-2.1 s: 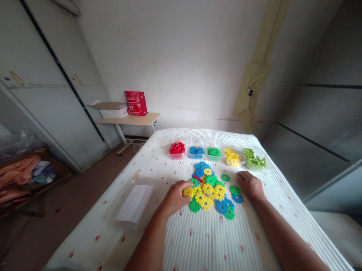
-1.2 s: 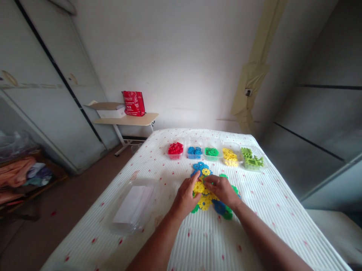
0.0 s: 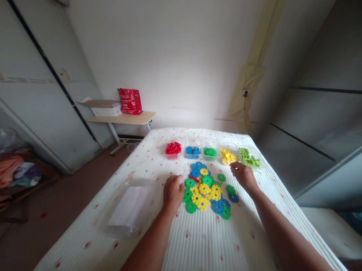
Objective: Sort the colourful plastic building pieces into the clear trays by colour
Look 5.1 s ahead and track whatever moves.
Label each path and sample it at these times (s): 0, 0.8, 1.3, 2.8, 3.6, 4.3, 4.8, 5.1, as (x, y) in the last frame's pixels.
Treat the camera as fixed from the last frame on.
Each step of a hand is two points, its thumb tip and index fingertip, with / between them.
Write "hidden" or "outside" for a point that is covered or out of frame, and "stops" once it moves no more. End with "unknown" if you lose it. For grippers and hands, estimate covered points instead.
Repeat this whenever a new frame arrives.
bunch of green snowflake discs: (222, 178) (225, 177) (230, 187) (230, 206) (244, 198) (218, 149) hidden hidden
right hand: (233, 168)/(229, 168) (225, 181)/(221, 173) (232, 189)/(228, 186) (239, 208)/(229, 205) (242, 202)/(239, 197) (219, 153)/(216, 148) (231, 164)/(230, 167) (242, 177)/(239, 179)

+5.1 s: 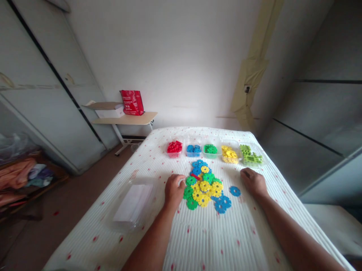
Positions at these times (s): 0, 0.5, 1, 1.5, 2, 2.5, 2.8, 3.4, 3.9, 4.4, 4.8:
bunch of blue snowflake discs: (223, 204) (225, 205) (225, 204) (225, 204) (226, 203) (226, 203) (229, 204) (233, 193) (231, 188) (195, 148) hidden
left hand: (181, 182)/(185, 179) (222, 211)/(226, 206) (220, 210)/(224, 206) (219, 208)/(221, 205) (224, 208)/(226, 204) (225, 207)/(226, 201) (226, 207)/(226, 204) (234, 196)/(235, 192) (230, 193)/(231, 187) (195, 142)/(196, 136) (188, 165)/(193, 160)

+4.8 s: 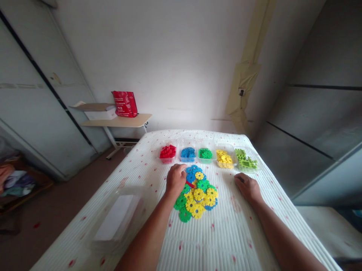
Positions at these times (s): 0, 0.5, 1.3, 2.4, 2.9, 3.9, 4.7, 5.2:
red plastic building piece: (190, 184) (190, 184) (190, 184) (173, 149) hidden hidden hidden hidden
left hand: (181, 172)/(187, 166) (187, 172)/(191, 167) (194, 177)/(198, 173) (165, 178)/(169, 177) (168, 180)/(172, 178) (194, 190)/(193, 182) (207, 206)/(212, 202) (196, 198)/(197, 198)
right hand: (237, 179)/(235, 180) (223, 177)/(219, 178) (217, 185)/(213, 187) (178, 151)/(179, 151) (202, 165)/(202, 170) (225, 182)/(223, 182) (230, 191)/(223, 188) (222, 190)/(220, 187)

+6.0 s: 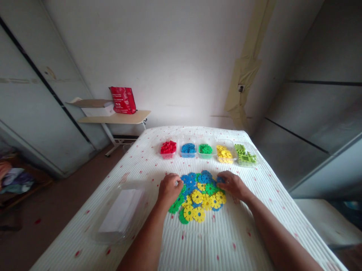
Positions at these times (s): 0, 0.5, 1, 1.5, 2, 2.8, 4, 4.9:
bunch of blue snowflake discs: (205, 177) (206, 177) (215, 173) (202, 178) (204, 174) (192, 147) hidden hidden
bunch of green snowflake discs: hidden hidden hidden hidden (211, 189) (211, 189) (220, 189) (211, 190)
right hand: (218, 184)/(217, 179) (205, 183)/(202, 175) (214, 176)/(212, 170) (201, 182)/(200, 179) (206, 177)/(203, 172) (193, 150)/(189, 144) (213, 189)/(211, 186) (210, 193)/(210, 188)

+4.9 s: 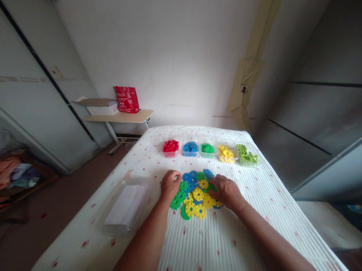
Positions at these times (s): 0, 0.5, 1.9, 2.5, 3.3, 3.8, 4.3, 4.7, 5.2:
bunch of green snowflake discs: (213, 188) (215, 188) (221, 189) (220, 189) (220, 184) (222, 181) (223, 182) (227, 178) (224, 180)
right hand: (212, 191)/(212, 186) (217, 192)/(211, 185) (222, 193)/(222, 188) (223, 194)/(220, 186) (221, 188)/(215, 181) (226, 184)/(221, 178) (226, 185)/(219, 178) (231, 181)/(229, 177) (225, 182)/(221, 176)

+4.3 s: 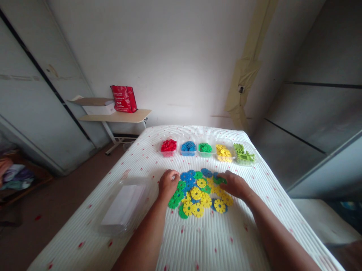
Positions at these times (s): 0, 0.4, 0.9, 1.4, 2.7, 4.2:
bunch of green snowflake discs: (220, 181) (224, 177) (222, 178) (219, 177) (203, 146) (203, 146)
left hand: (177, 175)/(179, 176) (177, 175)/(178, 176) (177, 175)/(178, 176) (177, 175)/(178, 176) (181, 182)/(180, 180) (175, 200)/(179, 191)
right hand: (223, 184)/(217, 177) (228, 180)/(226, 175) (222, 181)/(219, 175) (222, 180)/(218, 174) (238, 171)/(237, 173) (237, 172)/(236, 173)

